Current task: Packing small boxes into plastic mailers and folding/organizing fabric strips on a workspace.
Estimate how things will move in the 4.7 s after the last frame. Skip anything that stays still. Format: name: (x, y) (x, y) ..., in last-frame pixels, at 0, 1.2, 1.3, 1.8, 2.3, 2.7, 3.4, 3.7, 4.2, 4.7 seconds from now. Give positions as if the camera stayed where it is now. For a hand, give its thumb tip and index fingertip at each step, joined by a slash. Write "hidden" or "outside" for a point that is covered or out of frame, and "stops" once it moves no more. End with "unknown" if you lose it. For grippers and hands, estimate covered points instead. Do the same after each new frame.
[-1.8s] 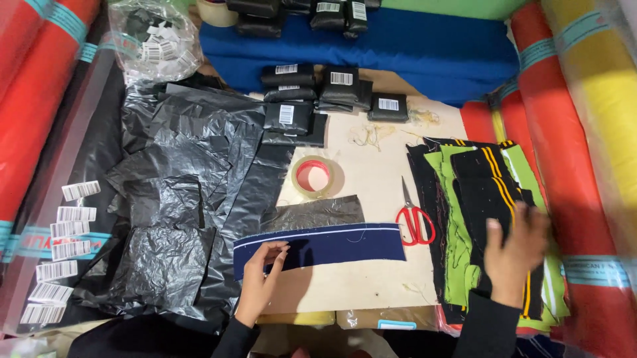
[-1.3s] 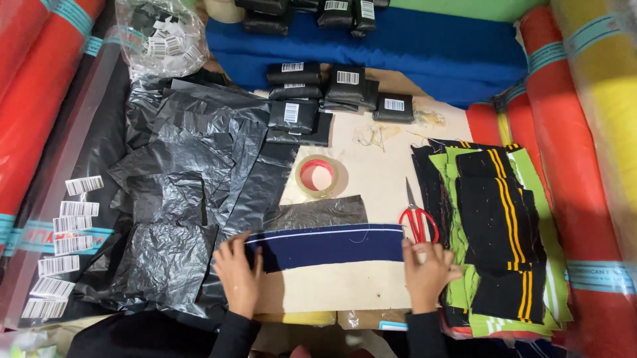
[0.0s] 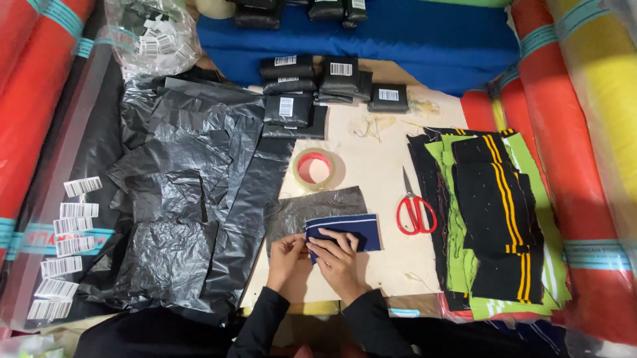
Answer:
navy fabric strip with white stripe: (343, 234) (355, 241) (353, 241) (350, 240) (332, 238) (329, 243) (332, 242) (331, 239) (348, 239) (359, 238)
left hand: (303, 238)/(310, 238) (319, 239)/(315, 240) (317, 237)/(314, 238) (318, 244)/(310, 230) (310, 235)/(315, 241) (317, 237)/(313, 231) (318, 244)/(305, 240) (320, 243)/(308, 248) (333, 241)/(337, 238) (335, 241)/(348, 225)
right hand: (315, 245)/(308, 247) (388, 237)/(411, 227) (386, 235)/(402, 223) (378, 237)/(398, 225) (320, 247)/(325, 241) (330, 251)/(329, 233) (340, 254)/(356, 244) (324, 267)/(322, 249) (363, 247)/(369, 244) (370, 248)/(361, 239)

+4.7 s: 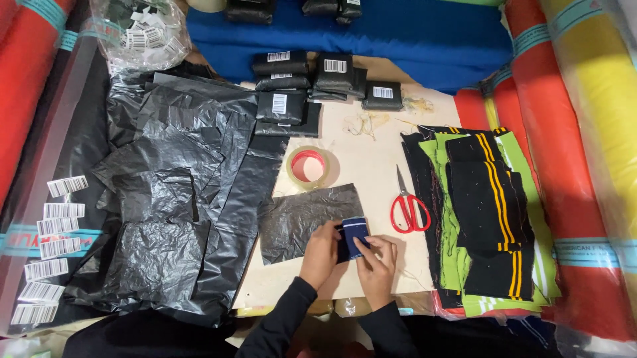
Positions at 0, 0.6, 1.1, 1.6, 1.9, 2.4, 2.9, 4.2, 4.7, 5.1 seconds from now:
navy fabric strip with white stripe: (353, 238) (350, 241) (352, 238) (350, 239) (333, 244) (330, 246) (339, 248) (339, 238) stops
small grey-black plastic mailer sheet: (307, 216) (307, 216) (307, 216) (307, 216) (307, 216) (307, 216) (307, 216) (328, 235) stops
left hand: (329, 240)/(342, 225) (343, 232)/(340, 223) (343, 233)/(339, 233) (343, 248)/(341, 233) (319, 238)/(323, 232) (321, 242)/(312, 239) (328, 242)/(319, 227) (308, 244)/(313, 223) (323, 251)/(317, 222) (327, 258)/(310, 221)
right hand: (363, 247)/(354, 238) (372, 253)/(357, 236) (355, 257)/(350, 249) (359, 253)/(370, 254) (335, 262)/(337, 259) (333, 249)/(349, 231) (342, 249)/(359, 218) (329, 247)/(337, 229) (326, 245)/(334, 230) (330, 248)/(360, 225)

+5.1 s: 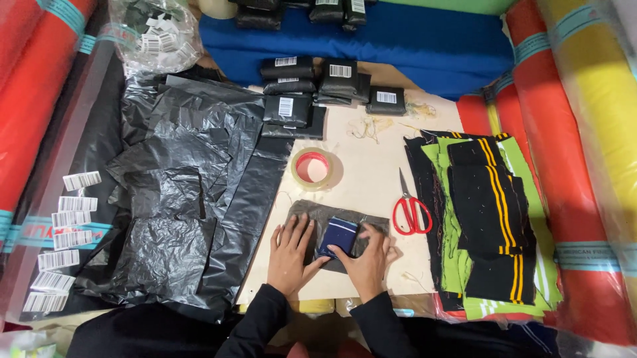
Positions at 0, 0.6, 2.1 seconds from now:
navy fabric strip with white stripe: (338, 238) (346, 245) (367, 236)
small grey-black plastic mailer sheet: (330, 236) (348, 254) (341, 243)
left hand: (330, 258)/(314, 221) (330, 262)/(329, 221) (252, 255)/(254, 237)
right hand: (333, 248)/(363, 226) (353, 241)/(354, 230) (373, 238)/(382, 225)

